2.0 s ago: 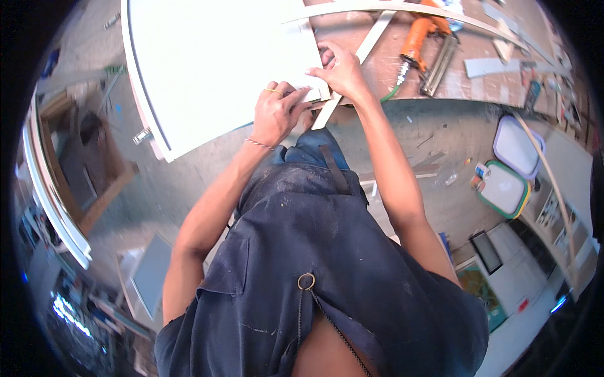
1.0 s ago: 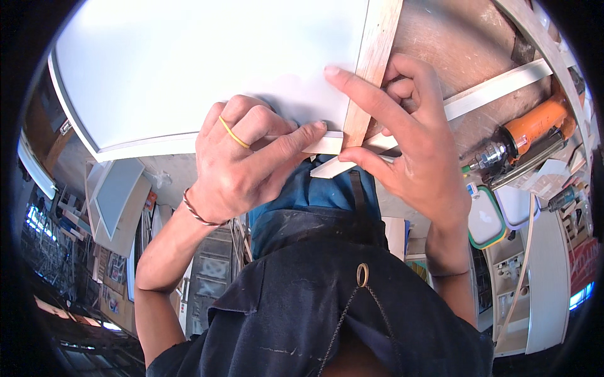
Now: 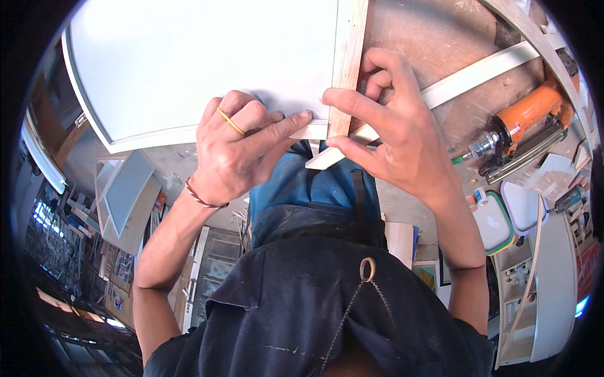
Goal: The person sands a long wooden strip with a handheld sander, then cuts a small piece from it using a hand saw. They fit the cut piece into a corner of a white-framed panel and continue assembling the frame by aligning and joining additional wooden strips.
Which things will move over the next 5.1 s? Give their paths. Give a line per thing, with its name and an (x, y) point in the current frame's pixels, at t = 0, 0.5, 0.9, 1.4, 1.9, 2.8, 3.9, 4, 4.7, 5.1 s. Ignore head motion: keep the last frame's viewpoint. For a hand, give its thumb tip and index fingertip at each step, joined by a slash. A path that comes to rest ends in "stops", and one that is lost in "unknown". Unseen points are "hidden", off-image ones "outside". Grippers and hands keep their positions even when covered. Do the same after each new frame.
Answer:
white-faced wooden trim strip: (193, 135) (198, 134) (218, 132) (204, 128) (234, 107) (185, 208) (524, 332) (525, 350) hidden hidden
left hand: (285, 142)/(305, 116) (280, 138)/(306, 112) (130, 150)/(120, 130) (125, 148)/(119, 134) (240, 113)/(234, 82) (127, 188)/(173, 117) unknown
right hand: (344, 142)/(332, 103) (331, 134)/(330, 96) (341, 138)/(335, 101) (354, 132)/(342, 114) (325, 111)/(326, 88) unknown

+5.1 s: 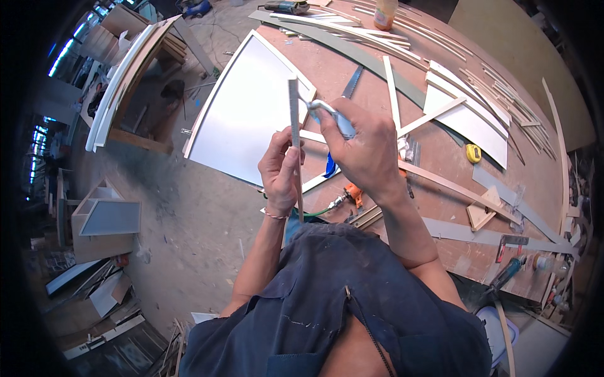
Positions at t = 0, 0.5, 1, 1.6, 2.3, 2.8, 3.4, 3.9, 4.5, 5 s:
white-faced wooden trim strip: (296, 148) (282, 145) (257, 141) (235, 144) (228, 152) (250, 183) (225, 168) (230, 171) (235, 172) (237, 172)
blue and white glue pouch: (341, 130) (318, 156) (314, 182) (365, 188) (352, 198) (434, 213) stops
left hand: (296, 148)/(297, 125) (276, 151)/(275, 125) (244, 146)/(247, 117) (205, 141)/(209, 112) (176, 140)/(181, 114) (284, 185)/(290, 173) (232, 173)/(238, 160) (199, 166)/(201, 153) (195, 161)/(197, 153) (195, 160)/(197, 154)
right hand: (323, 118)/(327, 117) (302, 151)/(305, 142) (300, 178)/(306, 174) (311, 200)/(313, 191) (344, 199)/(346, 190) (340, 184)/(349, 145) (268, 181)/(271, 171) (266, 187)/(269, 178) (281, 197)/(286, 180) (284, 193)/(287, 186)

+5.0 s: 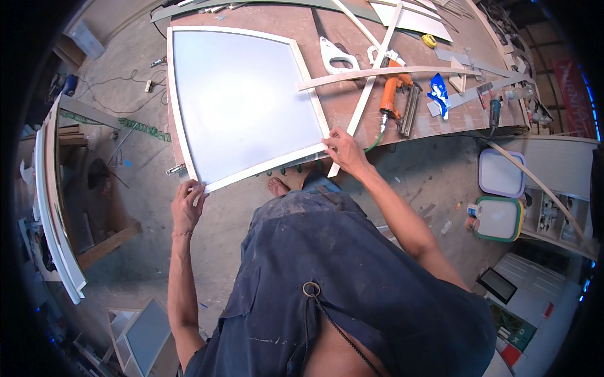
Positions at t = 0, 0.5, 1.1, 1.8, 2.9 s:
left hand: (205, 194)/(203, 185) (259, 183)/(252, 163) (305, 155)/(310, 143) (305, 155)/(308, 145) (309, 162)/(310, 149)

